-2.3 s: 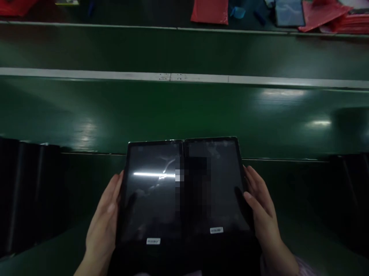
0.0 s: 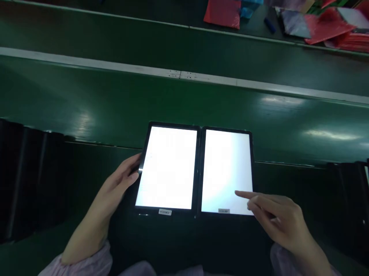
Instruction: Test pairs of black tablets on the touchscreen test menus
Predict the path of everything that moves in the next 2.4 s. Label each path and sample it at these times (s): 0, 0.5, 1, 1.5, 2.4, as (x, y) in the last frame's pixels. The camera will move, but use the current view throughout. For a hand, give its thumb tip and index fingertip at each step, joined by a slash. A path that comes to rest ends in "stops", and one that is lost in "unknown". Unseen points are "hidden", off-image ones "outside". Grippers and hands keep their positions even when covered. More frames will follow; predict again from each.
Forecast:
left hand: (140, 168)/(140, 155) (148, 199)/(131, 157) (151, 185)/(133, 156) (146, 191)/(138, 162) (137, 198)/(136, 164)
right hand: (248, 199)/(242, 209) (236, 226)/(240, 249) (244, 216)/(241, 229) (236, 230)/(238, 244) (221, 232)/(222, 243)

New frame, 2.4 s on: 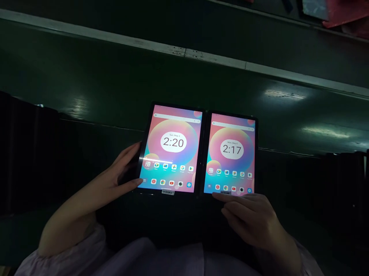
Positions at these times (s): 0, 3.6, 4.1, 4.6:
right hand: (226, 202)/(225, 215) (229, 166)/(218, 164) (261, 155)/(251, 167) (255, 155)/(240, 158)

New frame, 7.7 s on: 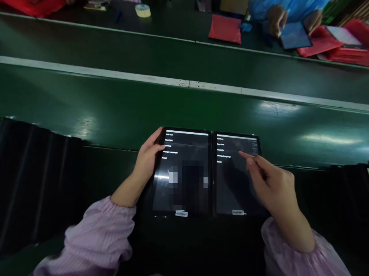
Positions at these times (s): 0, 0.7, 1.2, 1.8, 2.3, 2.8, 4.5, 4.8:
black tablet: (183, 172) (183, 172) (183, 172) (183, 172) (183, 172) (183, 172) (222, 184) hidden
black tablet: (238, 173) (238, 173) (238, 173) (238, 173) (238, 173) (238, 173) (269, 191) (256, 191)
left hand: (165, 143)/(165, 127) (164, 142)/(164, 129) (164, 142)/(165, 129) (168, 142)/(162, 125) (170, 136)/(169, 122) (168, 141)/(166, 122) (207, 181)/(209, 163) (209, 176)/(202, 166)
right hand: (249, 157)/(238, 162) (231, 168)/(218, 165) (241, 164)/(235, 178) (247, 152)/(240, 163) (256, 148)/(252, 165) (246, 157)/(237, 169) (320, 195)/(297, 177) (304, 193)/(280, 171)

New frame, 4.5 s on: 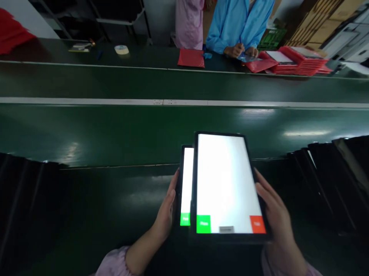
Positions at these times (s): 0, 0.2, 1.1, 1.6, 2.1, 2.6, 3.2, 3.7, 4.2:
black tablet: (226, 186) (209, 187) hidden hidden hidden hidden hidden (272, 180) (272, 180)
black tablet: hidden hidden hidden hidden hidden hidden (56, 218) (140, 195) (144, 194)
black tablet: hidden hidden outside outside outside outside (116, 188) (207, 191) (203, 186)
left hand: (172, 186)/(179, 170) (174, 182)/(175, 174) (168, 194)/(181, 176) unknown
right hand: (253, 181)/(248, 170) (240, 182)/(231, 167) unknown

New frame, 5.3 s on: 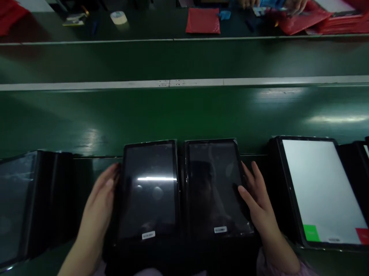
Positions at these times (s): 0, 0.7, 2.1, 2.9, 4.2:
black tablet: (149, 192) (157, 179) stops
black tablet: (217, 189) (216, 179) stops
left hand: (116, 172)/(118, 160) (141, 176)/(133, 154) (146, 208)/(126, 175) (124, 192)/(128, 178) (130, 202)/(129, 178)
right hand: (239, 181)/(251, 157) (246, 172)/(249, 157) (241, 226)/(233, 227) (225, 240)/(224, 251) (210, 234)/(208, 245)

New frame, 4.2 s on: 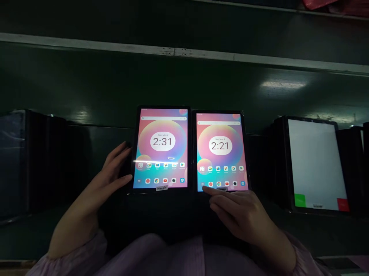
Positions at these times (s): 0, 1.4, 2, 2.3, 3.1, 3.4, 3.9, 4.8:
left hand: (135, 168)/(132, 149) (137, 164)/(130, 144) (129, 135)/(130, 130) (129, 136)/(132, 131) (129, 137)/(132, 134) (131, 138)/(133, 134) (132, 139)/(133, 135) (130, 134)/(136, 125)
right hand: (214, 197)/(209, 207) (238, 169)/(231, 181) (243, 144)/(235, 159) (238, 147)/(227, 148) (214, 162)/(204, 161) (241, 152)/(228, 148) (241, 149)/(230, 144) (177, 140)/(173, 138)

